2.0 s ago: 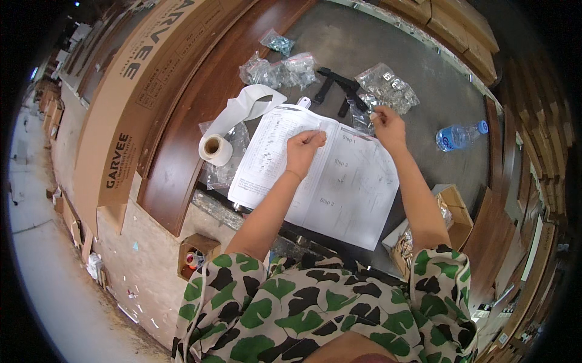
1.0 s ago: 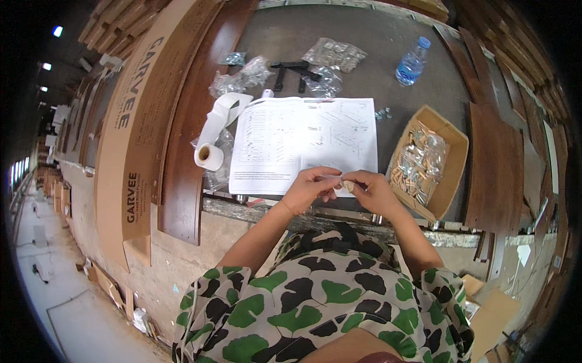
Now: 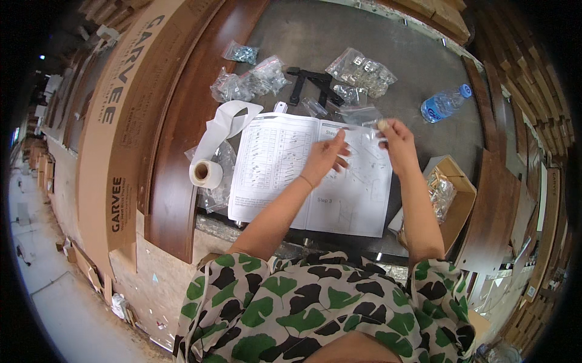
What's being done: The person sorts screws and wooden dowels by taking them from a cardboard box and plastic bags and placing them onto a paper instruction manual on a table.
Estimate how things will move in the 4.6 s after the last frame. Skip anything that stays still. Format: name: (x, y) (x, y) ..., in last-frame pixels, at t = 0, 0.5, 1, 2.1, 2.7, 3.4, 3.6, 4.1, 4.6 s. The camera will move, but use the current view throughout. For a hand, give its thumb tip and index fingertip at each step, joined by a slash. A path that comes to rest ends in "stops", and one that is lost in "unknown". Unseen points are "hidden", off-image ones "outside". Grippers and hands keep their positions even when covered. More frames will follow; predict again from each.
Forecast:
clear zip bag with red seal: (361, 119) (369, 212) (355, 245) (367, 243) (360, 244) (360, 242) (363, 246) (364, 243) (368, 244)
left hand: (344, 136)/(347, 147) (367, 216)/(368, 213) (355, 252)/(354, 248) (369, 249)/(363, 245) (357, 245)/(356, 245) (356, 249)/(355, 246) (360, 253)/(356, 247) (360, 249)/(355, 244) (366, 255)/(362, 249)
right hand: (379, 125)/(377, 128) (383, 217)/(386, 203) (370, 255)/(365, 248) (370, 243)/(377, 236) (361, 252)/(368, 241) (363, 251)/(362, 246) (365, 252)/(367, 245) (368, 249)/(368, 245) (371, 246)/(371, 245)

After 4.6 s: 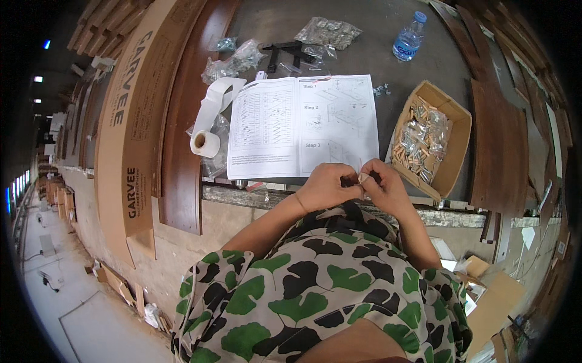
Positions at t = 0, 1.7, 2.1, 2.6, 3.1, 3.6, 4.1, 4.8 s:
clear zip bag with red seal: (359, 175) (294, 127) (294, 124) (296, 108) (356, 153) (374, 174) (363, 183) (355, 181)
left hand: (359, 187)/(354, 183) (295, 140)/(294, 143) (295, 140)/(291, 142) (286, 110)/(296, 116) (354, 160)/(355, 160) (375, 165)/(376, 151) (370, 172)/(370, 165) (364, 170)/(363, 166)
right hand: (362, 177)/(363, 178) (244, 29)/(246, 30) (241, 22)/(239, 22) (317, 103)/(316, 101) (366, 160)/(363, 154) (390, 175)/(385, 174) (384, 180)/(383, 168) (372, 181)/(372, 171)

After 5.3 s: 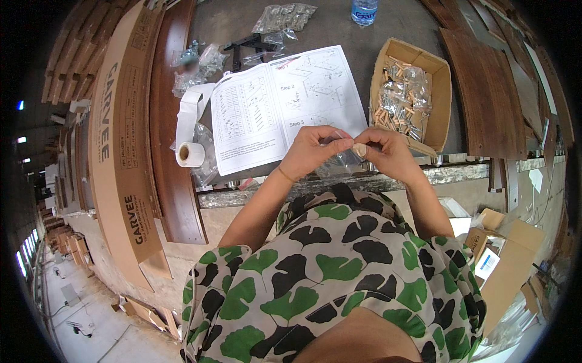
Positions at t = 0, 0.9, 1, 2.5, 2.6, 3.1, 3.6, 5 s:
clear zip bag with red seal: (342, 152) (344, 153) (344, 153) (352, 145) (351, 150) (350, 155) (327, 140) (309, 122)
crumpled clear plastic bag of screws: (405, 92) (405, 92) (405, 92) (405, 92) (405, 92) (405, 92) (405, 92) (408, 106)
left hand: (348, 144)/(348, 140) (342, 148)/(346, 151) (340, 149)/(344, 152) (352, 168)/(338, 116) (357, 172)/(341, 111) (355, 167)/(351, 138) (342, 141)/(335, 124) (322, 126)/(310, 115)
right hand: (358, 149)/(355, 148) (354, 152)/(354, 148) (353, 152)/(354, 149) (353, 147)/(352, 150) (352, 148)/(350, 153) (355, 154)/(357, 144) (391, 110)/(390, 88) (413, 114)/(409, 106)

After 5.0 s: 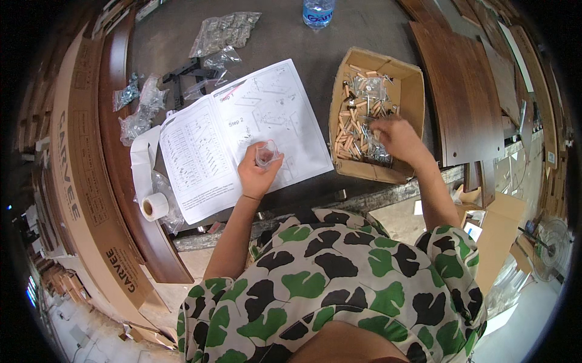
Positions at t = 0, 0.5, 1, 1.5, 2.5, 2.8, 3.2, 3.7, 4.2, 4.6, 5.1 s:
clear zip bag with red seal: (266, 154) (267, 153) (268, 153) (271, 152) (286, 152) (285, 154) (287, 153) (287, 153) (287, 153) (286, 151) (281, 153)
crumpled clear plastic bag of screws: (375, 125) (382, 129) (382, 137) stops
left hand: (280, 157)/(265, 146) (280, 158)/(266, 146) (279, 157)/(266, 146) (282, 155)/(268, 144) (292, 159)/(278, 148) stops
right hand: (380, 130)/(376, 122) (392, 101)/(390, 94) (372, 83)/(374, 76) (366, 87)/(373, 80) (383, 90)/(386, 89) (390, 91)/(387, 93) (397, 82)/(385, 81) (387, 85)/(379, 85) (385, 85)/(378, 85) (389, 85)/(381, 86) (403, 85)/(393, 78)

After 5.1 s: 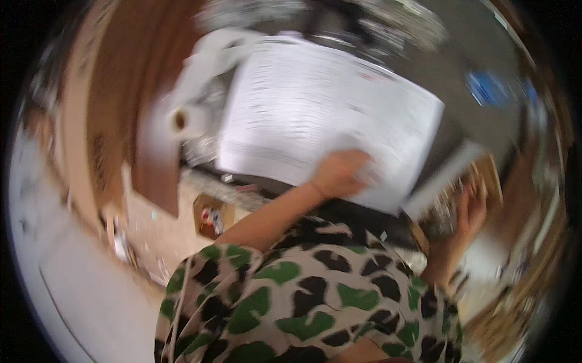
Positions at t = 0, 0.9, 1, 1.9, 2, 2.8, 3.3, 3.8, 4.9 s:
clear zip bag with red seal: (366, 166) (352, 158) (354, 158) (359, 158) stops
left hand: (371, 179)/(369, 162) (356, 163)/(355, 146) (357, 165)/(356, 147) stops
right hand: (482, 187)/(479, 174) (462, 158)/(467, 153) (466, 160)/(471, 155) (475, 173)/(466, 171) (456, 161)/(451, 162) (464, 148)/(470, 146) (464, 148)/(468, 145) (462, 150)/(464, 145) (463, 154)/(466, 142)

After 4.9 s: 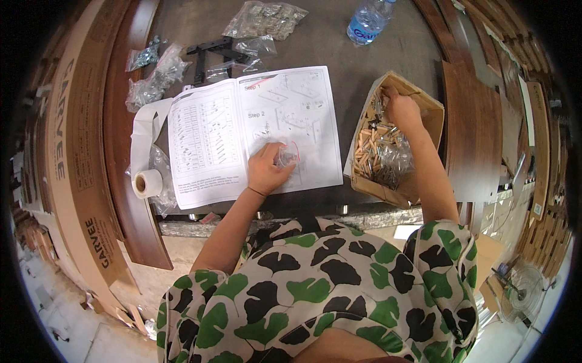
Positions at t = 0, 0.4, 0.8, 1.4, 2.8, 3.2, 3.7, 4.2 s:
crumpled clear plastic bag of screws: (396, 154) (396, 154) (396, 154) (396, 154) (396, 154) (396, 154) (399, 137) (409, 138)
right hand: (391, 102)/(389, 91) (396, 103)/(387, 89) (401, 106)/(399, 100) (390, 101)/(391, 94) (379, 91)/(383, 92) (389, 99)/(388, 100) (401, 121)/(393, 125) (371, 133)/(372, 129)

